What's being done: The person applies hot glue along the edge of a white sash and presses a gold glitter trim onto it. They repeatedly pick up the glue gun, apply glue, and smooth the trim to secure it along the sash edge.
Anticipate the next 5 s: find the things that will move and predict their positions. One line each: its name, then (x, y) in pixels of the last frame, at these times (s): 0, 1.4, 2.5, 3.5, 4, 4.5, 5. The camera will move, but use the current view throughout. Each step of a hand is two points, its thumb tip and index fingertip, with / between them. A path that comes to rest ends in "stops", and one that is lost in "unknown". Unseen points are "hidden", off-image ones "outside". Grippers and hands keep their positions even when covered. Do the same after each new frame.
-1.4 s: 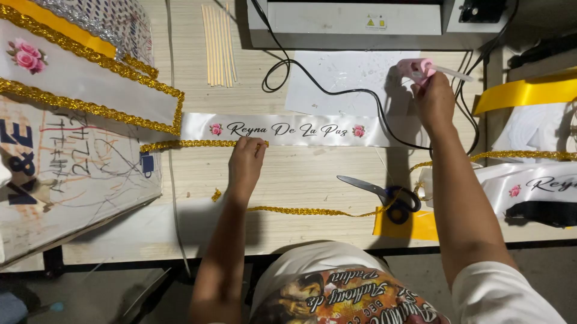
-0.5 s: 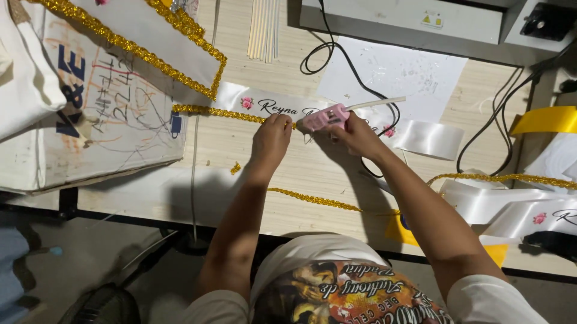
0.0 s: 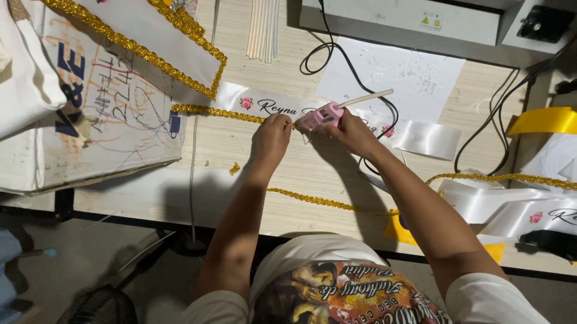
pink hot glue gun: (321, 117) (342, 121) (377, 130) (468, 97) (459, 81) stops
left hand: (291, 124)/(288, 122) (291, 124)/(288, 122) (292, 127)/(288, 121) (294, 129)/(288, 123) (276, 140)/(272, 123) (305, 138)/(304, 137) (287, 139)/(295, 125)
right hand: (326, 128)/(333, 125) (345, 132)/(352, 130) (379, 139)/(388, 139) (453, 111)/(457, 102) (464, 136)/(483, 128) (311, 135)/(297, 146) (315, 136)/(316, 141)

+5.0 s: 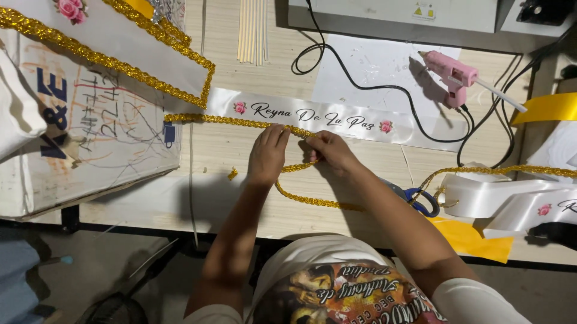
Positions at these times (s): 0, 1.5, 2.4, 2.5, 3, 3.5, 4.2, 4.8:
left hand: (280, 144)/(287, 129) (288, 145)/(298, 130) (287, 143)/(298, 130) (286, 141)/(296, 130) (286, 138)/(287, 131) (284, 137)/(284, 132) (263, 128)/(257, 123) (333, 157)/(328, 135)
right hand: (309, 139)/(311, 143) (364, 139)/(369, 138) (367, 138)/(373, 139) (366, 139)/(372, 139) (365, 141)/(366, 138) (364, 151)/(361, 138) (363, 158)/(355, 134) (360, 155)/(351, 136)

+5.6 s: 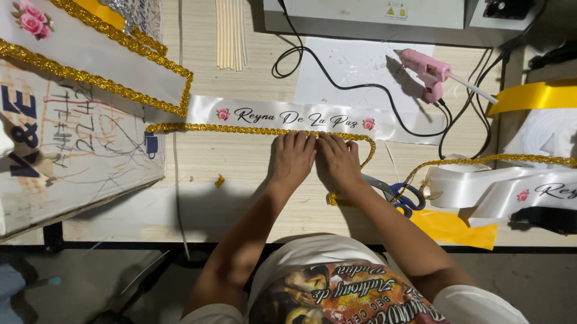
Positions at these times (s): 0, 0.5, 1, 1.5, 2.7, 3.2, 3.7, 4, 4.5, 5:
left hand: (314, 152)/(312, 133) (314, 150)/(312, 133) (313, 151)/(311, 133) (312, 150)/(311, 133) (270, 134)/(265, 127) (269, 136)/(265, 131) (267, 132)/(264, 128) stops
right hand: (323, 155)/(320, 136) (341, 157)/(335, 139) (353, 162)/(350, 140) (353, 159)/(348, 134) (357, 154)/(356, 136) (363, 144)/(367, 136) (373, 133)/(375, 126) (373, 140)/(367, 131) (338, 152)/(331, 138) (328, 157)/(328, 133)

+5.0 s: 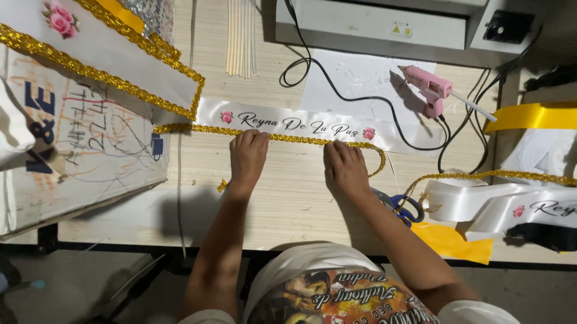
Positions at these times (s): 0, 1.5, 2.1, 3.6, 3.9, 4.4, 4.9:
left hand: (267, 140)/(267, 135) (318, 154)/(314, 136) (322, 161)/(319, 137) stops
right hand: (329, 165)/(330, 142) (336, 161)/(342, 142) (333, 159)/(338, 139) (340, 155)/(344, 137) (324, 162)/(325, 140) (334, 159)/(337, 143) (339, 161)/(342, 141)

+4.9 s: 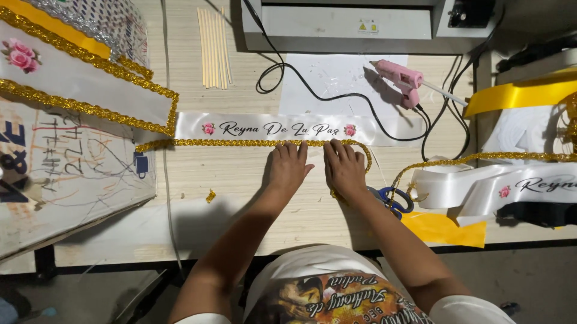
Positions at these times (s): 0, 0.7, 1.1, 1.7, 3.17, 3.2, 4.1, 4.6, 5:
pink hot glue gun: (401, 77) (401, 77) (401, 77) (401, 77) (404, 81) (404, 81) (408, 82) (394, 88) (336, 121)
gold glitter trim strip: (266, 143) (269, 140) (261, 144) (260, 140) (237, 138) stops
white satin sash printed Reyna De La Paz: (287, 129) (284, 126) (283, 130) (281, 127) (260, 125) stops
left hand: (312, 164)/(302, 140) (283, 146)/(282, 139) (209, 144)/(204, 143) (173, 139)/(172, 137) (289, 143)/(288, 142) (288, 143)/(288, 142) (283, 145)/(287, 143) (290, 139)/(283, 137) (284, 136)/(283, 135)
right hand: (327, 162)/(327, 142) (365, 150)/(368, 143) (373, 148)/(377, 143) (349, 145)/(352, 137) (404, 100)/(421, 88) (404, 99)/(416, 87) (401, 101)/(398, 91) (393, 108)/(386, 94) (341, 136)/(339, 131)

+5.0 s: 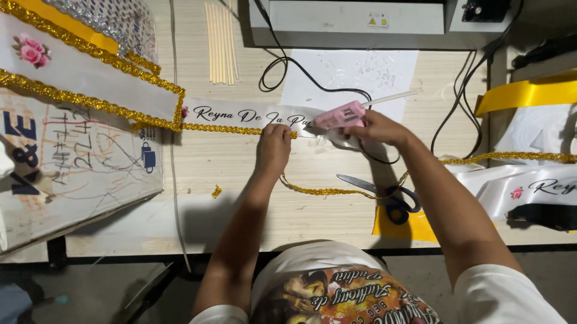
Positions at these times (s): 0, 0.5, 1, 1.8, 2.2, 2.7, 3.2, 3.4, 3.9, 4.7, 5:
pink hot glue gun: (342, 116) (482, 27) (338, 110) (315, 117) (313, 116) (309, 116) (314, 117) (319, 117) (329, 119) (343, 121) (347, 122)
right hand: (347, 132)/(344, 127) (465, 42)/(463, 41) (346, 119)/(344, 115) (319, 124)/(321, 123) (315, 124)/(321, 123) (311, 124)/(317, 125) (316, 125)/(325, 127) (320, 124)/(329, 125) (333, 126)/(339, 127) (347, 127)/(351, 127) (350, 128)/(359, 129)

